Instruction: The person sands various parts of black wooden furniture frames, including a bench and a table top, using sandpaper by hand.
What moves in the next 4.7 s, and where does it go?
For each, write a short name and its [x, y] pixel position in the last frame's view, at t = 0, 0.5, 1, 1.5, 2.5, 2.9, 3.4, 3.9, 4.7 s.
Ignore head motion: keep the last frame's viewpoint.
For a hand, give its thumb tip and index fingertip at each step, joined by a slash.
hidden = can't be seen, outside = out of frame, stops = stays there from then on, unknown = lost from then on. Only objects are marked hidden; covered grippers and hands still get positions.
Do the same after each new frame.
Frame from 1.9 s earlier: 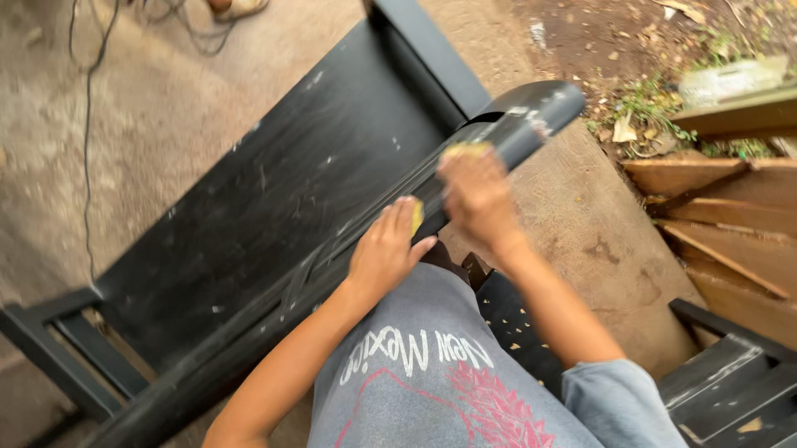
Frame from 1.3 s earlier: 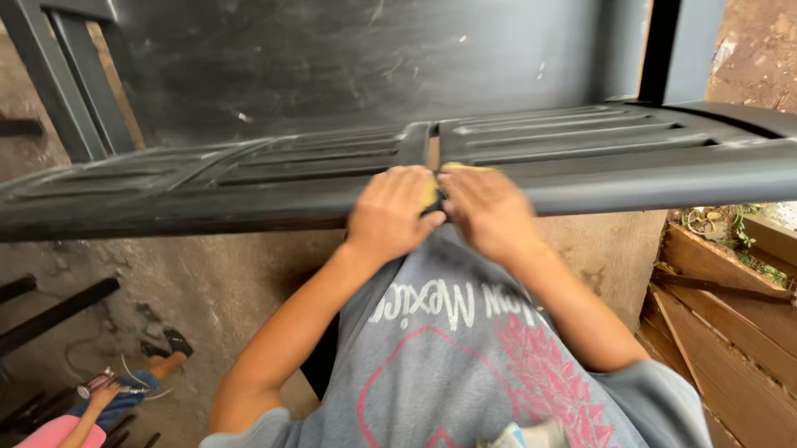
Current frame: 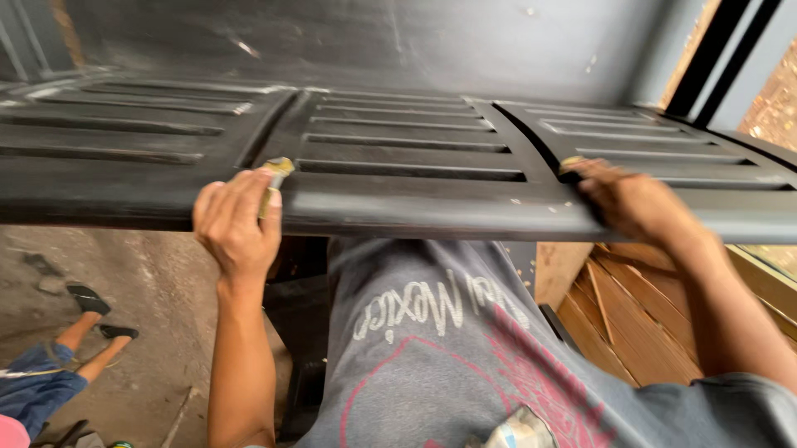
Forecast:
yellow and gray sandpaper piece: [275, 174] [384, 196] [381, 191] [205, 200] outside outside outside outside outside
yellow and dark gray sandpaper piece: [572, 168] [535, 159] [527, 160] hidden hidden hidden outside outside outside
left hand: [274, 188]/[269, 177] [388, 202]/[381, 189] [384, 202]/[378, 188] [223, 218]/[204, 190] outside outside outside outside outside
right hand: [576, 194]/[560, 173] [536, 192]/[521, 170] [531, 192]/[510, 169] [485, 172]/[464, 150] [90, 173]/[76, 152] outside outside [34, 228]/outside outside

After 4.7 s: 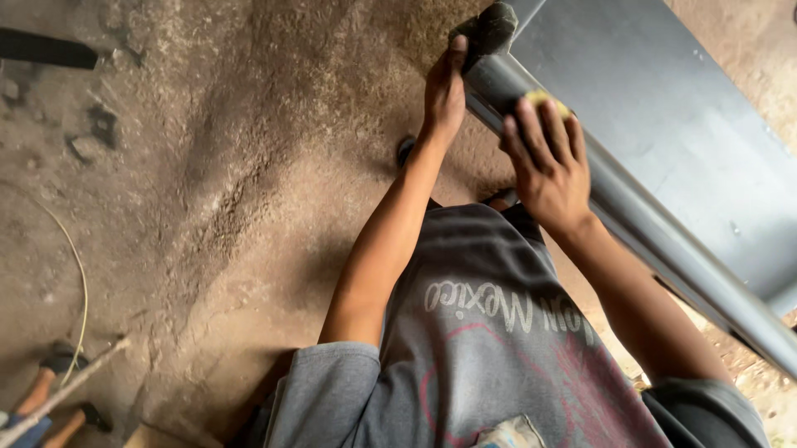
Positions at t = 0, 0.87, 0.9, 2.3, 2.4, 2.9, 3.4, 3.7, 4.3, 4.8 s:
yellow and gray sandpaper piece: [486, 31] [379, 156] [395, 158] [463, 39] [452, 60] [169, 98] outside outside outside outside
yellow and dark gray sandpaper piece: [543, 108] hidden hidden [446, 283] [449, 273] [578, 196] [528, 39] [517, 34] [554, 22] outside
left hand: [454, 49]/[480, 45] [367, 159]/[357, 150] [383, 163]/[373, 152] [453, 74]/[467, 53] [436, 75]/[435, 76] [185, 67]/[191, 71] outside outside outside outside
right hand: [512, 150]/[499, 117] [688, 264]/[699, 249] [656, 251]/[670, 236] [445, 287]/[453, 283] [453, 277]/[458, 274] [579, 210]/[596, 188] [500, 46]/[531, 54] [496, 31]/[523, 38] [519, 13]/[536, 23] outside

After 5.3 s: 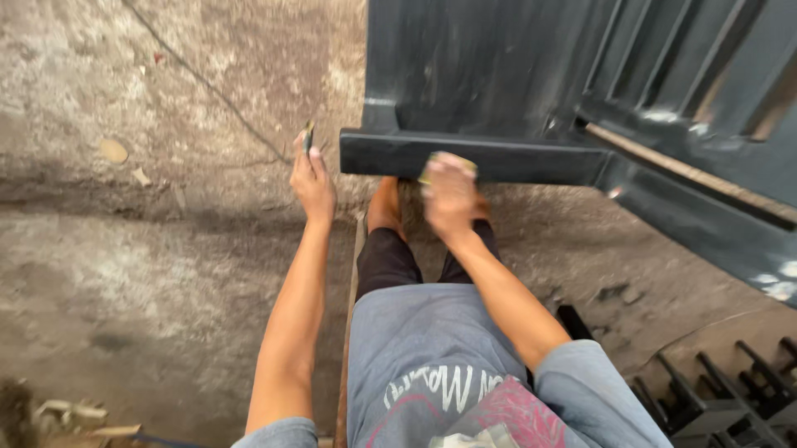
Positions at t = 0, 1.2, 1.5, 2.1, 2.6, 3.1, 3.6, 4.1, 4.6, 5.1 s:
yellow and gray sandpaper piece: [308, 138] [471, 126] outside outside outside outside outside hidden hidden hidden
yellow and dark gray sandpaper piece: [451, 169] [564, 261] [585, 320] outside outside outside outside hidden hidden hidden
left hand: [321, 151]/[312, 137] [465, 137]/[471, 114] outside outside outside outside outside unknown
right hand: [430, 189]/[439, 165] [567, 260]/[556, 265] [594, 316]/[589, 310] outside outside outside outside unknown

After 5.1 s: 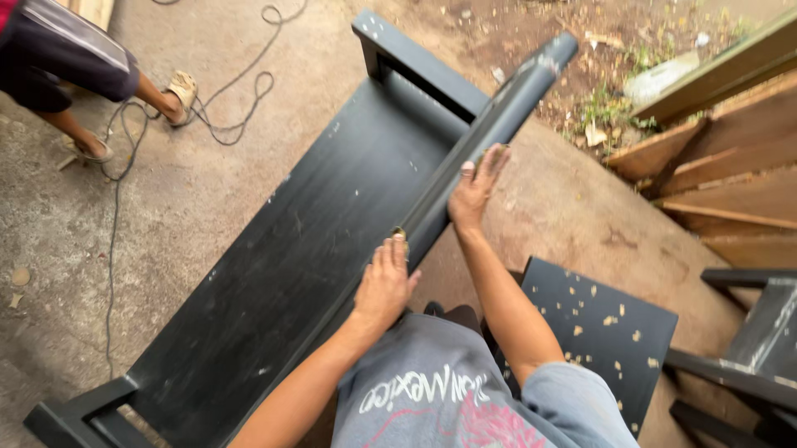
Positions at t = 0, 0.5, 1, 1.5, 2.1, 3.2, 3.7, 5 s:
yellow and gray sandpaper piece: [400, 238] [453, 166] [465, 158] [461, 165] [422, 221] [283, 390] [277, 373] [329, 297]
yellow and dark gray sandpaper piece: [493, 159] [516, 120] [541, 78] [567, 33] [556, 44] hidden [401, 235] [366, 265]
left hand: [417, 274]/[395, 233] [471, 203]/[451, 157] [485, 190]/[460, 150] [483, 190]/[455, 156] [441, 245]/[417, 214] [290, 395]/[284, 388] [279, 374]/[281, 371] [333, 301]/[332, 302]
right hand: [470, 162]/[501, 145] [555, 48]/[583, 31] [554, 81]/[568, 72] [552, 72]/[544, 54] [549, 99]/[537, 69] [426, 233]/[417, 213] [420, 251]/[391, 241] [393, 266]/[368, 268]

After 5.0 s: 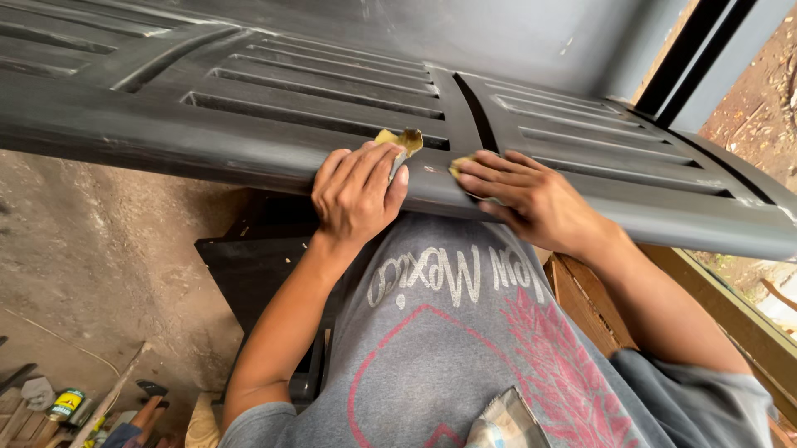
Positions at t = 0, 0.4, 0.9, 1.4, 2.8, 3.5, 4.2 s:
yellow and gray sandpaper piece: [400, 147] [370, 139] [372, 137] [374, 137] [385, 151] [123, 105] [105, 99]
yellow and dark gray sandpaper piece: [464, 171] [448, 167] [420, 155] [490, 167] hidden hidden hidden
left hand: [400, 163]/[393, 150] [370, 148]/[360, 141] [371, 150]/[361, 140] [374, 146]/[363, 139] [375, 171]/[369, 157] [101, 137]/[125, 115] [79, 130]/[112, 109]
right hand: [482, 212]/[464, 177] [450, 194]/[432, 160] [434, 192]/[417, 159] [507, 200]/[491, 166] [371, 100]/[356, 85] [239, 56]/[240, 53] [409, 60]/[410, 65]

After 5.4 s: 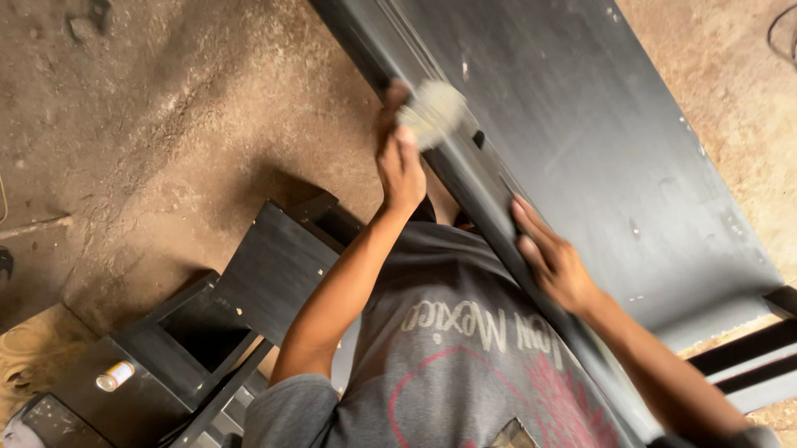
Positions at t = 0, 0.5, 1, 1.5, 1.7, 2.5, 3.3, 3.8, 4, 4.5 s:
yellow and gray sandpaper piece: [431, 115] [351, 88] [249, 76] [367, 148] [422, 180] [346, 141] [234, 60] outside outside outside
yellow and dark gray sandpaper piece: hidden hidden hidden [434, 119] [448, 132] [451, 165] [513, 262] [423, 174] [409, 156] [274, 69]
left hand: [431, 132]/[443, 108] [322, 99]/[354, 93] [233, 81]/[252, 71] outside [412, 142]/[422, 159] [325, 120]/[345, 121] [221, 50]/[232, 55] outside outside outside
right hand: [524, 242]/[518, 204] [407, 112]/[405, 52] outside [428, 150]/[430, 125] [448, 139]/[461, 123] [440, 195]/[454, 159] [525, 273]/[543, 260] [432, 169]/[443, 153] [415, 153]/[423, 143] [261, 87]/[281, 73]

